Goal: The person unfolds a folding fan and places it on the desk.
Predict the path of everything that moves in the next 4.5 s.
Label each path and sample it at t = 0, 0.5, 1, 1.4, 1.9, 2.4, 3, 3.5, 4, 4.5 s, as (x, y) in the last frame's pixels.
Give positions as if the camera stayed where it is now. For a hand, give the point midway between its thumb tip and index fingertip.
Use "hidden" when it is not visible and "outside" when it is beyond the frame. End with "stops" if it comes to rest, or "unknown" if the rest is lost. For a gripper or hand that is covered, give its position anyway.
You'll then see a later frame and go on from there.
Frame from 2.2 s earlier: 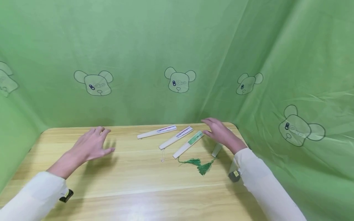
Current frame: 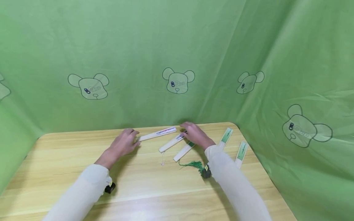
left hand: (149, 138) (152, 137) (156, 136) (158, 136) (158, 137) (158, 137) (157, 135) (157, 135) (156, 137) (155, 138)
right hand: (189, 130) (185, 130) (183, 130) (181, 129) (177, 130) stops

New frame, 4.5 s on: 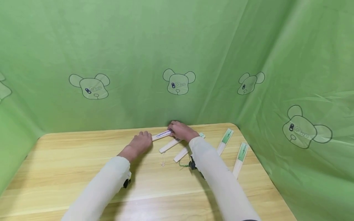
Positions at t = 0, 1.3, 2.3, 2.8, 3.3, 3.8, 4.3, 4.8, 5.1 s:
white folding fan with red blossoms: (158, 136) (155, 141) (154, 150) (152, 157) (152, 163) (151, 162) (150, 160) (151, 158) (151, 157)
left hand: (156, 138) (152, 145) (154, 156) (155, 164) (154, 169) (154, 170) (153, 169) (155, 166) (155, 166)
right hand: (177, 132) (175, 137) (175, 143) (175, 147) (175, 149) (172, 145) (171, 141) (168, 147) (164, 151)

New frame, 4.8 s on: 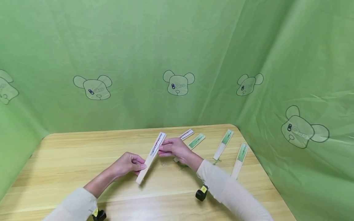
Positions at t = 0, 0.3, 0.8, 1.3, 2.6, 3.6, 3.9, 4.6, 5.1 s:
white folding fan with red blossoms: (152, 157) (151, 156) (151, 155) (150, 154) (148, 156) (147, 153) (147, 153) (146, 150) (146, 150)
right hand: (168, 147) (165, 151) (161, 156) (160, 159) (158, 162) (160, 161) (160, 161) stops

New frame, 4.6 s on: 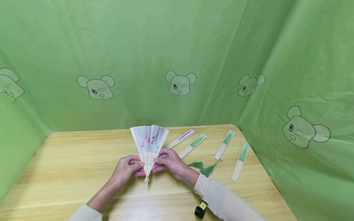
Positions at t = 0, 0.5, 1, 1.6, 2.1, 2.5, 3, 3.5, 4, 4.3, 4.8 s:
left hand: (153, 161) (152, 162) (151, 162) (149, 163) (149, 162) (147, 162) (146, 162) stops

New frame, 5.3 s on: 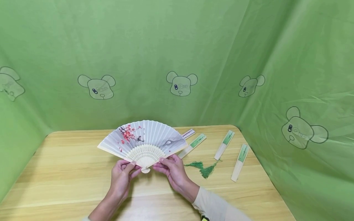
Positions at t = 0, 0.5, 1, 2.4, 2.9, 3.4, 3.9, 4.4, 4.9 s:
white folding fan with red blossoms: (144, 144) (145, 145) (145, 144) (145, 140) (145, 140) (141, 141) (131, 142) (117, 143) (102, 146)
left hand: (143, 161) (142, 159) (141, 160) (138, 158) (135, 157) (132, 158) (122, 161) (108, 161) (93, 162)
right hand: (169, 156) (170, 157) (172, 157) (174, 155) (174, 155) (172, 157) (162, 158) (147, 157) (131, 156)

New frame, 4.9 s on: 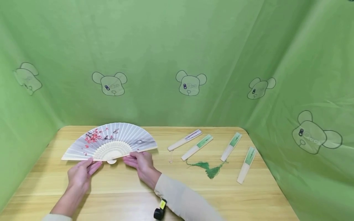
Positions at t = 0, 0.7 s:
white folding fan with red blossoms: (112, 142) (96, 142)
left hand: (103, 157) (87, 157)
right hand: (139, 152) (124, 149)

